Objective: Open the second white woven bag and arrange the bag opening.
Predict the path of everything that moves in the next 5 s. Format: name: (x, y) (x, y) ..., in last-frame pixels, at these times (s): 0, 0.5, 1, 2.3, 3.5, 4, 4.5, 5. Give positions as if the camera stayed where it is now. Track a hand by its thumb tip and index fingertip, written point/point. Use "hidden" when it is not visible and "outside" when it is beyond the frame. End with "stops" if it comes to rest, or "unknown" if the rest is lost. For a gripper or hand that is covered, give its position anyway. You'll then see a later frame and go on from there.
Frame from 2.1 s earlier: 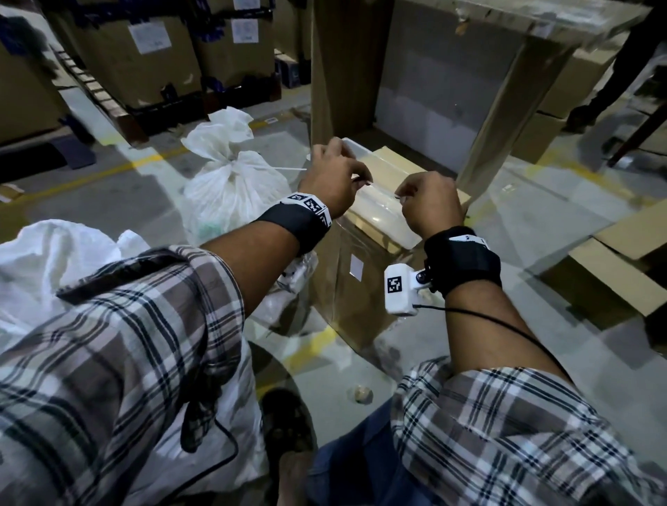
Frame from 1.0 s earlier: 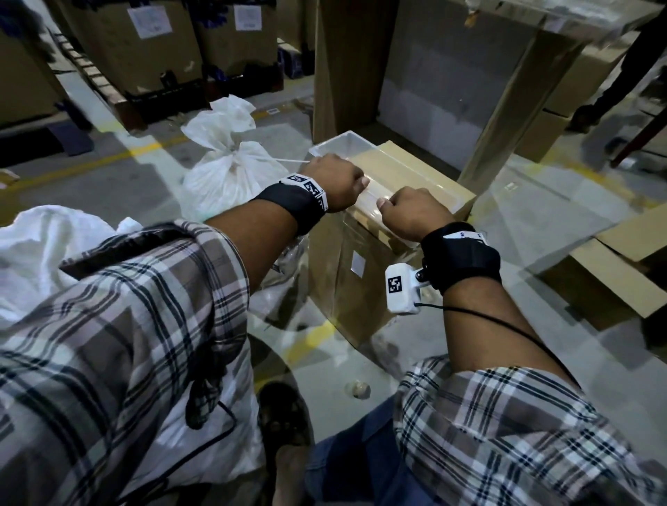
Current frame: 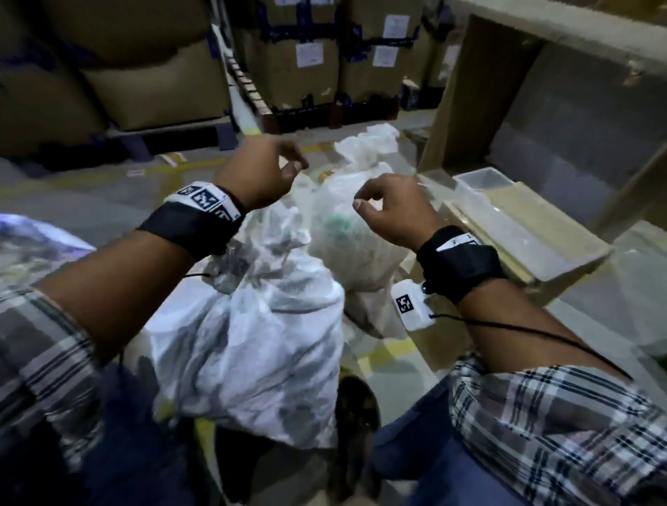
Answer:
white woven bag of green plastic pieces: (255, 329) (255, 329) (246, 319) (250, 320) (246, 312) (241, 267) (252, 293) (239, 270)
left hand: (297, 162)/(303, 167) (193, 200)/(198, 179) (192, 223)/(182, 185) (208, 259)/(210, 238) (185, 235)/(188, 211) (165, 187)/(163, 179) (197, 250)/(192, 230) (164, 199)/(174, 186)
right hand: (358, 202)/(357, 204) (237, 219)/(238, 184) (249, 226)/(248, 210) (267, 255)/(253, 247) (282, 245)/(259, 240) (264, 191)/(265, 196) (294, 246)/(280, 239) (273, 205)/(269, 203)

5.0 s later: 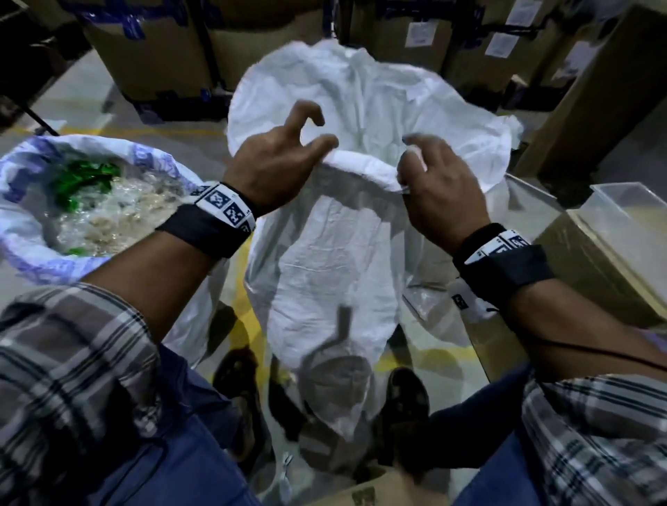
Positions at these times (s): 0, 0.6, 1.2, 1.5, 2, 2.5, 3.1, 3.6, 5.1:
white woven bag of green plastic pieces: (342, 238) (340, 267) (326, 263) (328, 257) (322, 249) (317, 252) (330, 275) (332, 284) (328, 310)
left hand: (314, 153)/(324, 142) (318, 228)/(319, 212) (299, 185)/(301, 179) (272, 166)/(275, 165) (242, 169)/(249, 163) (259, 201)/(258, 173) (269, 215)/(265, 203) (331, 186)/(340, 145) (318, 185)/(317, 195)
right hand: (415, 178)/(409, 175) (406, 252)/(401, 224) (387, 233)/(377, 216) (427, 221)/(413, 191) (457, 206)/(423, 186) (445, 214)/(434, 205) (444, 227)/(436, 214) (418, 234)/(415, 203) (378, 204)/(389, 209)

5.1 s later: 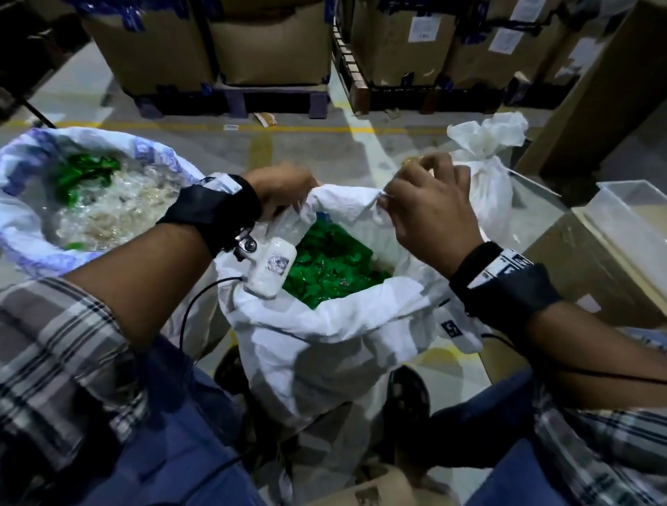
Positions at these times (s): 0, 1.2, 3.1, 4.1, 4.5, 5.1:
white woven bag of green plastic pieces: (331, 308) (342, 322) (333, 331) (329, 332) (330, 323) (333, 308)
left hand: (322, 180)/(322, 190) (358, 206)/(353, 204) (330, 205)/(335, 209) (329, 215)/(322, 221) (362, 212)/(341, 197) (351, 284)/(351, 266)
right hand: (384, 200)/(394, 205) (393, 214)/(379, 229) (365, 243)/(382, 236) (365, 251)/(387, 242) (392, 238)/(402, 253) (392, 248)/(430, 267)

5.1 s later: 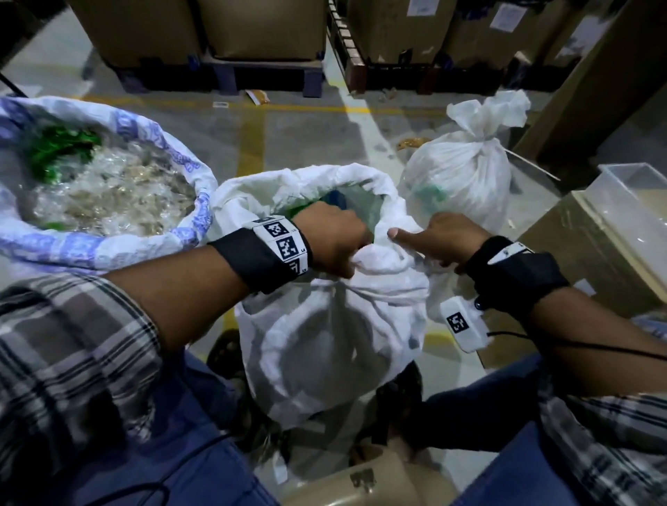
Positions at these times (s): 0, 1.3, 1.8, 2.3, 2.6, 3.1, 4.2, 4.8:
white woven bag of green plastic pieces: (328, 292) (341, 260) (341, 268) (339, 267) (339, 275) (342, 266) (354, 276) (349, 280)
left hand: (348, 268)/(347, 249) (372, 259)/(357, 235) (373, 270)/(373, 246) (334, 237)/(345, 228) (369, 276)/(351, 248) (307, 237)/(312, 229) (315, 263)/(322, 255) (349, 281)/(316, 274)
right hand: (389, 231)/(428, 250) (422, 212)/(440, 209) (421, 222)/(413, 228) (442, 207)/(436, 211) (417, 231)/(429, 241) (441, 234)/(421, 231) (435, 221)/(459, 222) (438, 247)/(437, 250)

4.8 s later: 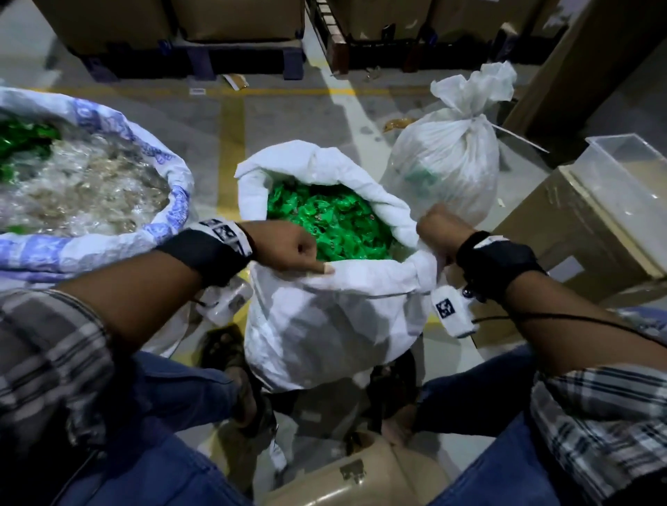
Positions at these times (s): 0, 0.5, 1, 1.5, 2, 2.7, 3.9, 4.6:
white woven bag of green plastic pieces: (333, 269) (341, 281) (346, 293) (355, 303) (353, 305) (351, 301) (326, 272) (332, 262)
left hand: (332, 271)/(298, 265) (289, 190)/(278, 193) (303, 173)/(291, 203) (323, 196)/(305, 167) (327, 227)/(309, 190) (286, 189)/(302, 205) (273, 193)/(239, 186) (273, 173)/(287, 194)
right hand: (424, 231)/(423, 234) (398, 233)/(403, 215) (365, 184)/(373, 198) (369, 159)/(376, 165) (367, 190)/(367, 182) (372, 178)/(380, 206) (332, 282)/(309, 242) (336, 286)/(309, 237)

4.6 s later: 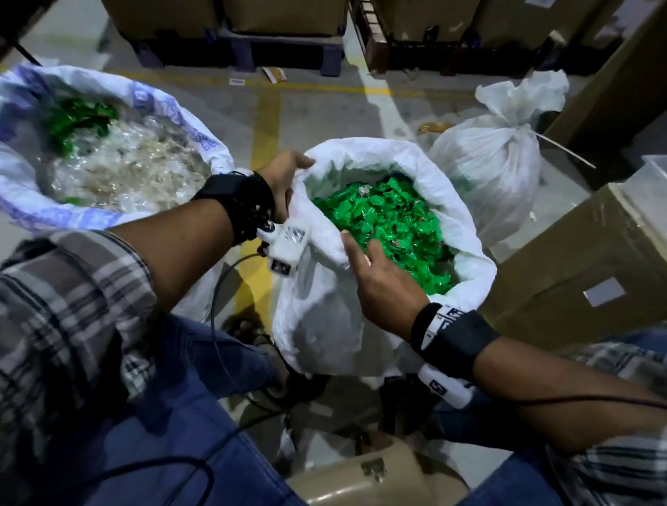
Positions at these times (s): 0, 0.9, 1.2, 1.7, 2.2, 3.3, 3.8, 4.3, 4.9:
white woven bag of green plastic pieces: (367, 261) (366, 271) (365, 281) (391, 298) (401, 308) (384, 269) (374, 258) (360, 248) (359, 236)
left hand: (318, 168)/(327, 189) (360, 184)/(352, 144) (388, 191)/(391, 154) (415, 172)/(407, 162) (392, 232)/(379, 181) (325, 177)/(330, 180) (330, 156)/(316, 174) (317, 204)/(300, 185) (323, 180)/(314, 189)
right hand: (369, 285)/(347, 234) (438, 210)/(441, 218) (472, 206)/(435, 205) (439, 216)/(435, 192) (478, 216)/(470, 218) (334, 305)/(347, 255) (372, 313)/(379, 287) (352, 283)/(359, 263) (393, 250)/(398, 245)

